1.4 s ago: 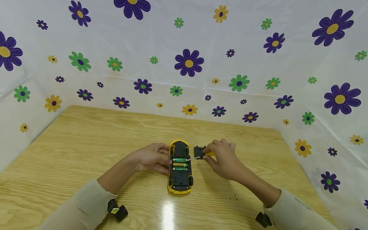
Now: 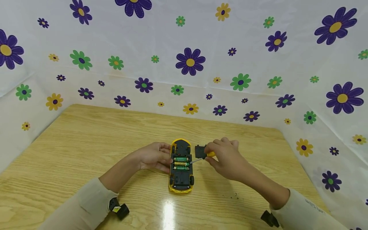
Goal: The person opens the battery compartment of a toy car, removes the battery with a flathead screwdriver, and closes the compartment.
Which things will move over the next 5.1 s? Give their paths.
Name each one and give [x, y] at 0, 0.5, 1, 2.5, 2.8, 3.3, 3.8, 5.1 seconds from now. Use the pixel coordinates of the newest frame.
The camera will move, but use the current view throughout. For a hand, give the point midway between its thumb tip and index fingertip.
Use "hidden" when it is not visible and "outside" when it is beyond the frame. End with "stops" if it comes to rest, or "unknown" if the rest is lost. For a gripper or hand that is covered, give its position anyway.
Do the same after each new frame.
yellow-handled flathead screwdriver: [206, 157] [201, 158] [198, 157] [209, 157] [209, 158] [202, 158] [195, 160] [206, 158]

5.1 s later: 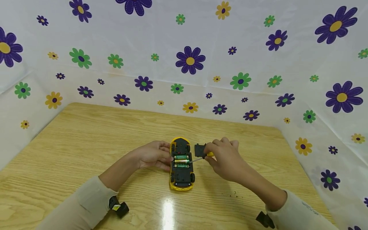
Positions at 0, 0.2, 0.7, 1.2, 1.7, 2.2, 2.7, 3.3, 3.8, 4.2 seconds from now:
yellow-handled flathead screwdriver: [206, 157] [206, 157] [202, 158] [195, 159] [200, 159] [204, 158] [207, 160] [208, 161] [209, 161] [212, 160]

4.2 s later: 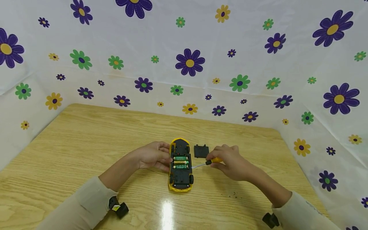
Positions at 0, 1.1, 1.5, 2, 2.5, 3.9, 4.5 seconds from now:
yellow-handled flathead screwdriver: [211, 161] [220, 155] [218, 151] [214, 160] [215, 156] [218, 166] [218, 166]
right hand: [209, 162] [219, 152] [218, 150] [214, 151] [213, 153] [208, 148] [190, 154]

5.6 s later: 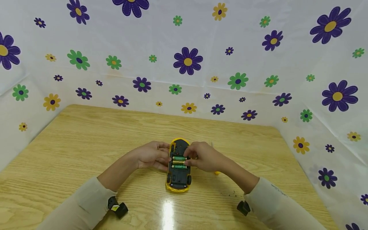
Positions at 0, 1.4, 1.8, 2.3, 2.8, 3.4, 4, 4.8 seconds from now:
green AA battery: [179, 158] [179, 158] [179, 157] [179, 158] [182, 155] [200, 153] [200, 157] [199, 158]
right hand: [185, 160] [186, 155] [184, 154] [182, 157] [186, 154] [203, 152] [204, 155] [203, 157]

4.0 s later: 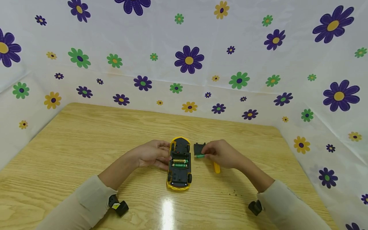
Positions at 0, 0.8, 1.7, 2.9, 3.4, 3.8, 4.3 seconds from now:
right hand: [204, 155] [204, 156] [199, 151] [179, 161] [178, 162] [179, 162] [183, 159]

